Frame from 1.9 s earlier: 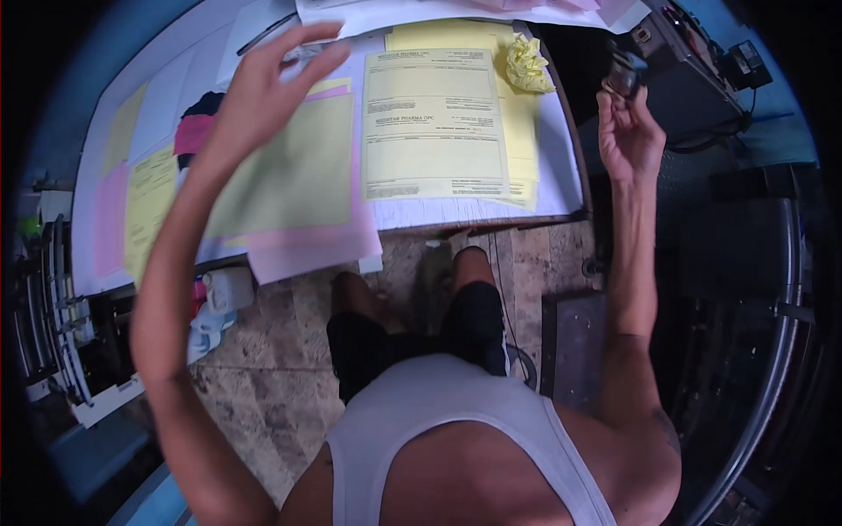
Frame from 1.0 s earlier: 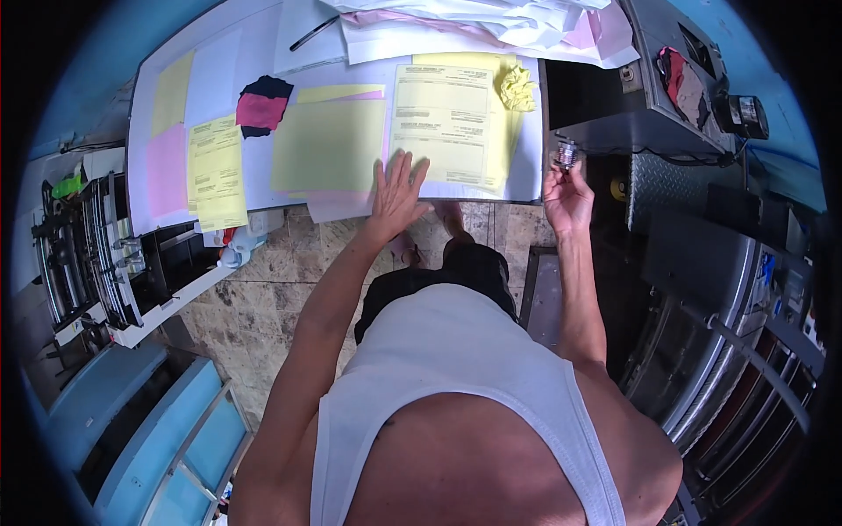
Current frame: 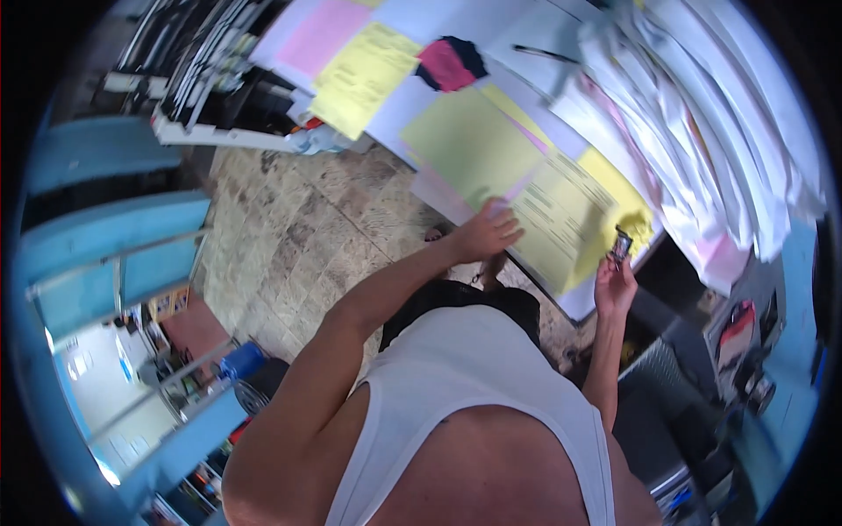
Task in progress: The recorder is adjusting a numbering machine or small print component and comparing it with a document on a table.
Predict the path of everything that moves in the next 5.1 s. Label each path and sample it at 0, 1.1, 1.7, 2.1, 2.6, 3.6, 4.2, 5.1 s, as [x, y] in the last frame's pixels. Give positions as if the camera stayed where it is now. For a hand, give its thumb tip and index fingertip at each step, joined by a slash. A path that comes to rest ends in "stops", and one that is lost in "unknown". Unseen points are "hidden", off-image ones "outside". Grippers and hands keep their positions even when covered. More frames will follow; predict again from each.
small metal numbering machine: [621, 245] [236, 214] [186, 224] [149, 240] [129, 203] [107, 124] [113, 88] outside
pale yellow printed form: [558, 221] [295, 248] [295, 248] hidden hidden hidden hidden hidden
left hand: [502, 243]/[515, 229] [263, 248]/[254, 230] [191, 246]/[162, 234] [152, 244]/[138, 238] [133, 204]/[126, 201] [108, 126]/[105, 123] [114, 90]/[112, 86] outside
right hand: [628, 256]/[621, 248] [242, 211]/[239, 215] [187, 219]/[187, 225] [152, 230]/[153, 236] [152, 174]/[152, 178] [128, 105]/[128, 108] [126, 68]/[127, 72] [149, 40]/[149, 40]

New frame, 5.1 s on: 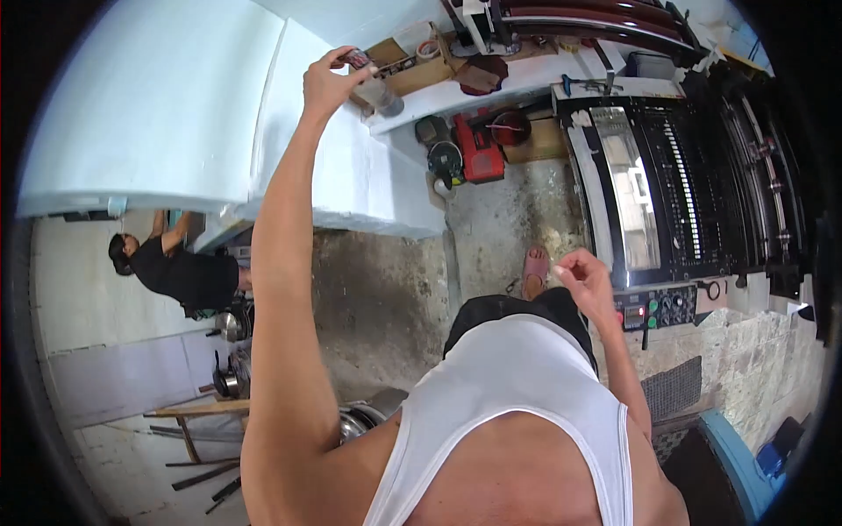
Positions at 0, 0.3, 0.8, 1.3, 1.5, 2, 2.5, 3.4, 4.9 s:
small metal numbering machine: [358, 60] [354, 34] [385, 71] [394, 90] hidden hidden hidden hidden hidden
left hand: [375, 68]/[356, 49] [366, 40]/[353, 28] [387, 79]/[387, 66] [394, 97]/[394, 88] [396, 98]/[400, 93] [385, 86]/[394, 80] [492, 98]/[488, 98] [715, 408]/[702, 402] unknown
right hand: [559, 268]/[565, 269] [593, 209]/[600, 212] [548, 215]/[557, 220] [548, 237]/[555, 242] [533, 253]/[540, 264] [518, 287]/[523, 297] [533, 402]/[525, 400] [633, 491]/[631, 479] [792, 408]/[790, 409]

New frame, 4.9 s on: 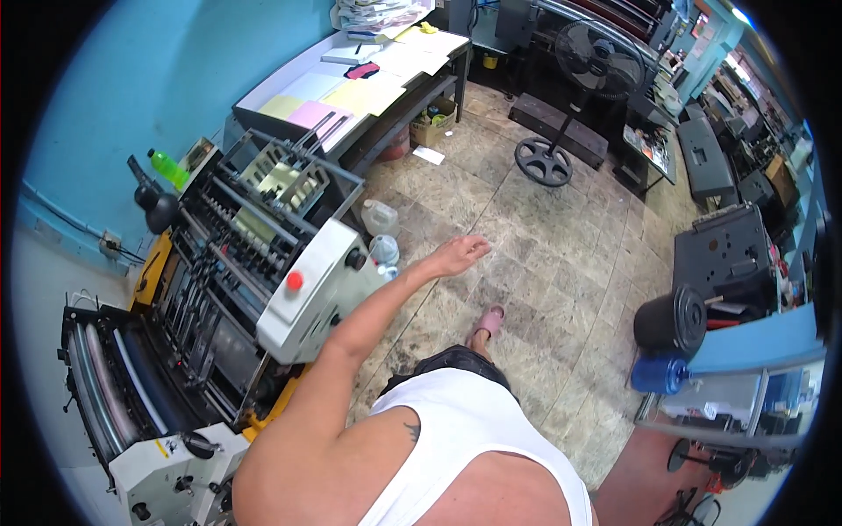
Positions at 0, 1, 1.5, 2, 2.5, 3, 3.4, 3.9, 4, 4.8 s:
pale yellow printed form: [424, 42] [424, 42] [424, 42] [428, 51] [442, 45] [455, 48] [460, 63] [424, 67] [418, 71] [410, 78]
left hand: [487, 249]/[484, 248] [437, 99]/[429, 96] [409, 115]/[393, 104] [384, 113]/[367, 108] [371, 102]/[360, 98] [427, 71]/[424, 81] [438, 75]/[441, 84] [400, 88]/[401, 93] [396, 95]/[396, 101] [388, 106]/[389, 112]
right hand: [530, 429]/[528, 432] [507, 130]/[510, 134] [448, 55]/[455, 64] [444, 63]/[448, 67] [463, 62]/[464, 63] [482, 71]/[482, 73] [490, 85]/[489, 86] [455, 80]/[454, 81] [449, 84]/[448, 85] [443, 91]/[442, 94]

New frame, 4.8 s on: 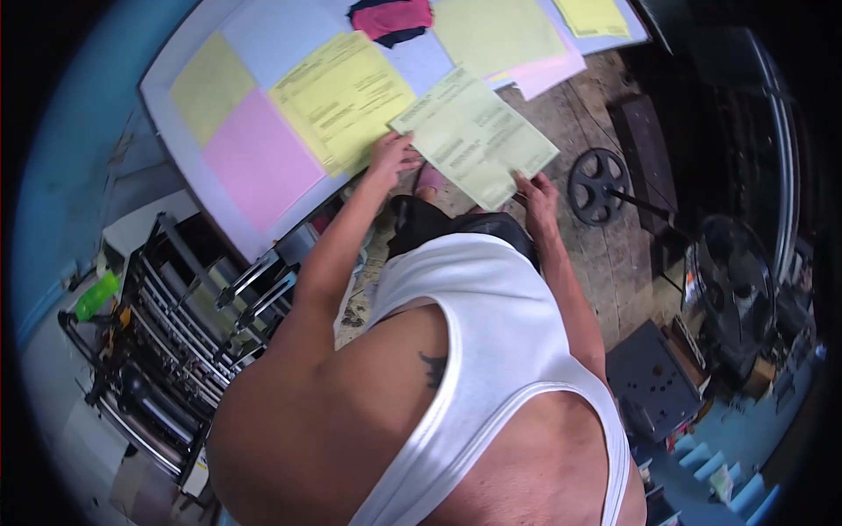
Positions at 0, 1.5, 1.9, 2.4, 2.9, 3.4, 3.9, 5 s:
pale yellow printed form: [474, 137] [547, 197] [614, 315] [637, 383] [663, 385] [695, 381] [727, 353] [783, 293]
left hand: [413, 133]/[414, 134] [484, 145]/[486, 148] [594, 247]/[594, 241] [639, 337]/[638, 334] [664, 354]/[664, 353] [694, 353]/[695, 352] [724, 330]/[724, 328] [781, 277]/[781, 274]
right hand: [519, 173]/[517, 168] [549, 230]/[551, 220] [583, 318]/[587, 311] [598, 373]/[599, 369] [601, 391]/[600, 389] [635, 399]/[635, 398] [699, 360]/[695, 363] [771, 289]/[769, 283]

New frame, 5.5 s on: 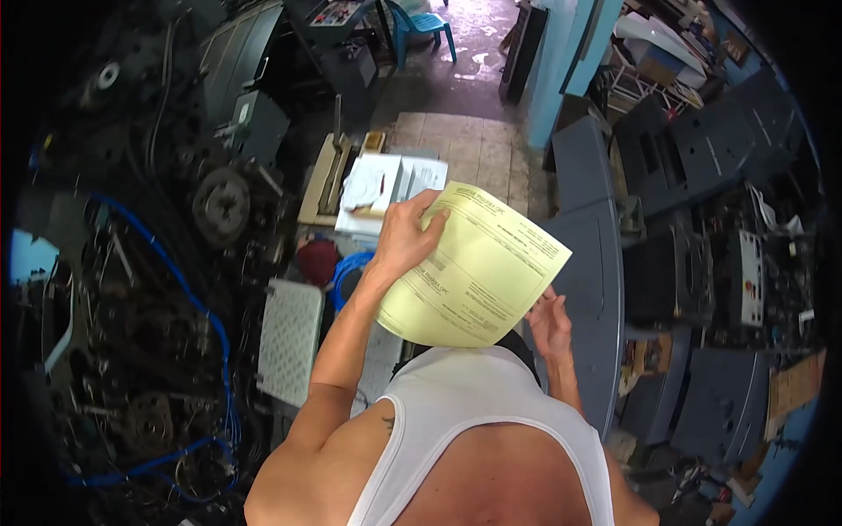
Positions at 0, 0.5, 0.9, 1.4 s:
pale yellow printed form: [474, 267] [466, 62] [453, 0] outside
left hand: [442, 213]/[441, 203] [435, 39]/[433, 36] outside outside
right hand: [562, 291]/[533, 270] [534, 52]/[511, 59] [488, 2]/[482, 6] outside

